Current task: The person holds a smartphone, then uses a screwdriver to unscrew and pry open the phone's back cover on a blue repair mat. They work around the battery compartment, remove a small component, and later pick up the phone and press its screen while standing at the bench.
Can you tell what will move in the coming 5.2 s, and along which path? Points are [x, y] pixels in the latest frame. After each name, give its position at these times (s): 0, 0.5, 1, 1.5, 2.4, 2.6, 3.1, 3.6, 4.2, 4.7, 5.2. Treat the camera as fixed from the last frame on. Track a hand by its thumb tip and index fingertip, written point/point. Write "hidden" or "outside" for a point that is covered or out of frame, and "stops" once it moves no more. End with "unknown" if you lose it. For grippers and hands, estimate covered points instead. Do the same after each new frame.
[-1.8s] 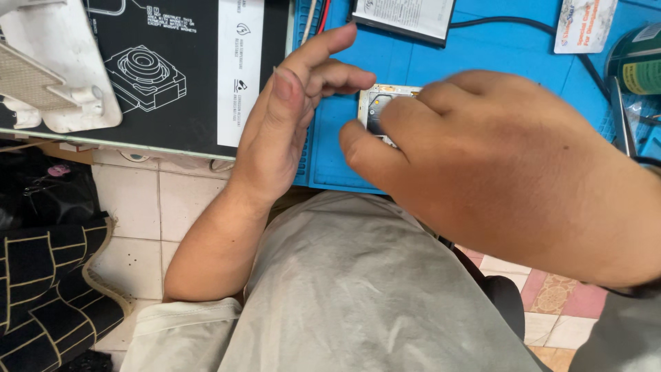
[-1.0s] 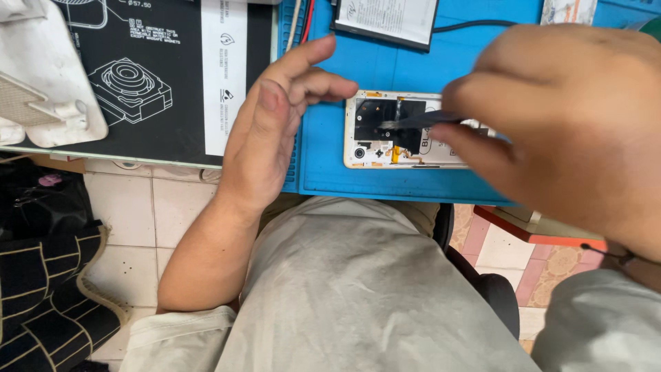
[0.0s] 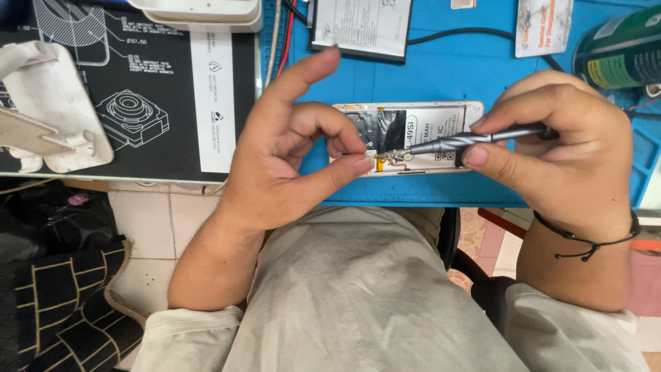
grey metal precision screwdriver: [470, 141] [453, 139] [448, 134] [439, 123] hidden hidden hidden hidden [472, 163] [467, 162] [453, 158]
white smartphone with open back: [407, 139] [407, 139] [407, 139] [407, 139] [407, 139] [407, 139] [347, 150] [370, 146] [403, 139] stops
left hand: [363, 169]/[326, 58] [354, 147]/[294, 36] [346, 142]/[279, 58] [371, 197]/[293, 55] [361, 195]/[298, 60] [357, 186]/[301, 66] [356, 179]/[311, 66] [353, 177]/[313, 66] [385, 189]/[384, 159] [390, 169]/[379, 159] [371, 174]/[368, 158]
right hand: [464, 155]/[490, 130] [451, 148]/[478, 122] [449, 139]/[477, 120] [442, 130]/[467, 106] [384, 160]/[377, 151] [378, 154]/[373, 142] [388, 155]/[371, 138] [390, 159]/[395, 154] [478, 178]/[491, 152] [463, 176]/[481, 152] [462, 167]/[479, 147]

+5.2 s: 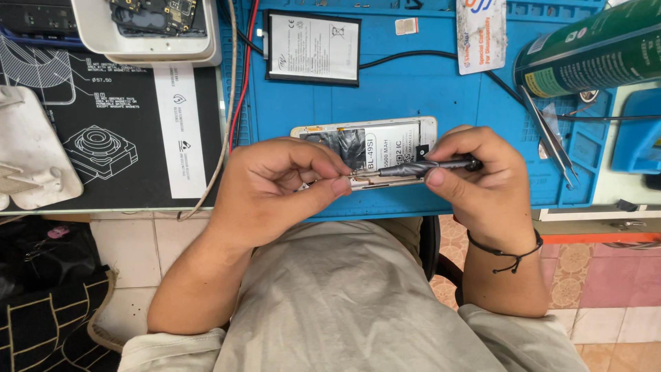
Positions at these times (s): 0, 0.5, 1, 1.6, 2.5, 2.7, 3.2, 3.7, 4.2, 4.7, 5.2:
grey metal precision screwdriver: [418, 168] [421, 174] [422, 179] [422, 184] [491, 115] [491, 111] [477, 106] [460, 114] [447, 118] [500, 133] [471, 170]
left hand: [338, 189]/[334, 174] [345, 194]/[344, 183] [343, 202]/[346, 187] [351, 213]/[349, 200] [346, 217]/[308, 85] [343, 211]/[312, 90] [347, 202]/[321, 92] [339, 201]/[317, 97] [341, 200]/[320, 99] [350, 182]/[331, 117] [383, 183]/[384, 166]
right hand: [427, 176]/[441, 157] [431, 174]/[439, 165] [439, 176]/[436, 169] [442, 182]/[441, 173] [504, 117]/[517, 102] [494, 110]/[506, 97] [474, 109]/[481, 79] [473, 118]/[487, 96] [467, 123]/[480, 100] [511, 150]/[524, 130] [483, 189]/[497, 172]

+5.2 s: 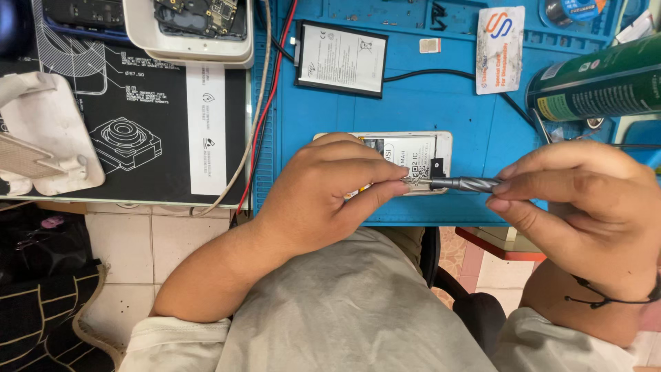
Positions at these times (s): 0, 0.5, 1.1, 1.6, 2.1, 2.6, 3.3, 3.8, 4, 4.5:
grey metal precision screwdriver: [485, 185] [466, 184] [461, 187] [451, 195] [463, 201] [460, 208] [461, 208] [461, 205] stops
left hand: [401, 192]/[403, 176] [385, 180]/[391, 162] [377, 191]/[371, 178] [374, 209]/[370, 197] [377, 213]/[371, 204] [375, 218]/[372, 211] [378, 217]/[373, 209] stops
right hand: [496, 204]/[512, 188] [471, 198]/[492, 188] [469, 196]/[487, 188] [465, 201]/[476, 185] [470, 208]/[489, 190] [460, 215]/[476, 198] [468, 213]/[483, 198] [468, 206]/[485, 193] stops

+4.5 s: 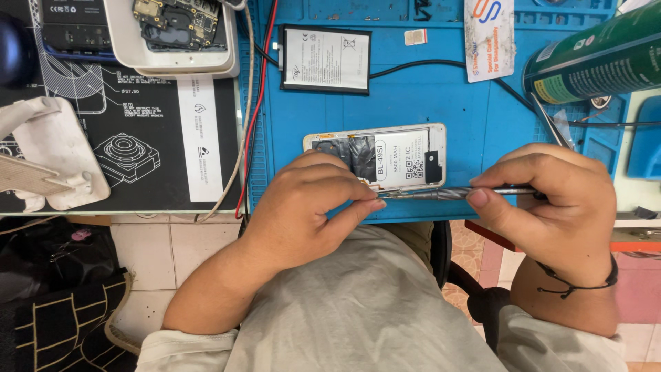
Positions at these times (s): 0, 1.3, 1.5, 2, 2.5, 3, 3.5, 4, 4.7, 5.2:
grey metal precision screwdriver: [462, 193] [465, 195] [467, 198] [533, 137] [510, 130] [493, 120] [474, 125] [510, 122] [459, 212] [456, 203]
left hand: [376, 209]/[371, 202] [377, 210]/[371, 205] [381, 214]/[380, 203] [351, 217]/[315, 109] [356, 215]/[322, 115] [351, 213]/[327, 118] [349, 207]/[326, 122] [356, 210]/[329, 127] [397, 210]/[396, 201] [391, 193]/[394, 183]
right hand: [469, 196]/[486, 181] [471, 201]/[488, 182] [471, 203]/[488, 186] [538, 132]/[565, 132] [512, 131]/[530, 124] [491, 120]/[508, 98] [486, 131]/[527, 113] [513, 137]/[529, 116] [468, 229]/[483, 215] [459, 218]/[480, 199]

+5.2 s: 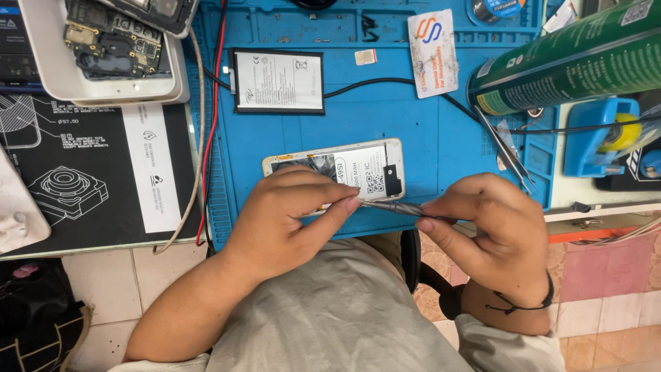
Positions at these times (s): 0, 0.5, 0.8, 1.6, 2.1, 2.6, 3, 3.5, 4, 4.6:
grey metal precision screwdriver: [415, 211] [415, 208] [415, 213] [407, 214] [463, 193] [456, 164] [435, 161] [445, 154] [441, 159] [442, 192]
left hand: [352, 207]/[355, 196] [344, 215]/[338, 203] [342, 225]/[338, 214] [335, 232]/[331, 220] [319, 223]/[271, 142] [308, 226]/[257, 129] [308, 221]/[263, 130] [311, 221]/[268, 137] [308, 215]/[279, 166] [362, 202]/[355, 189]
right hand: [419, 225]/[436, 206] [420, 218]/[440, 201] [420, 223]/[439, 205] [411, 220]/[421, 206] [467, 205]/[480, 186] [466, 175]/[471, 161] [439, 168]/[446, 146] [436, 170]/[448, 130] [442, 177]/[463, 154] [434, 200]/[458, 178]

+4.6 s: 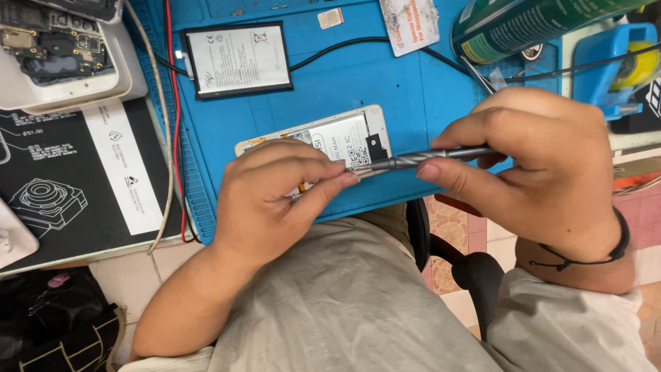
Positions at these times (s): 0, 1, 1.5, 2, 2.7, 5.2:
grey metal precision screwdriver: [429, 157] [417, 173] [415, 175] [452, 152] [398, 147] hidden
left hand: [347, 178]/[338, 165] [340, 208]/[328, 194] [341, 210]/[329, 196] [330, 228]/[272, 122] [311, 210]/[247, 123] [276, 203]/[248, 168]
right hand: [421, 167]/[445, 139] [420, 180]/[438, 162] [419, 182]/[437, 165] [458, 161]/[472, 145] [430, 158]/[427, 148] unknown

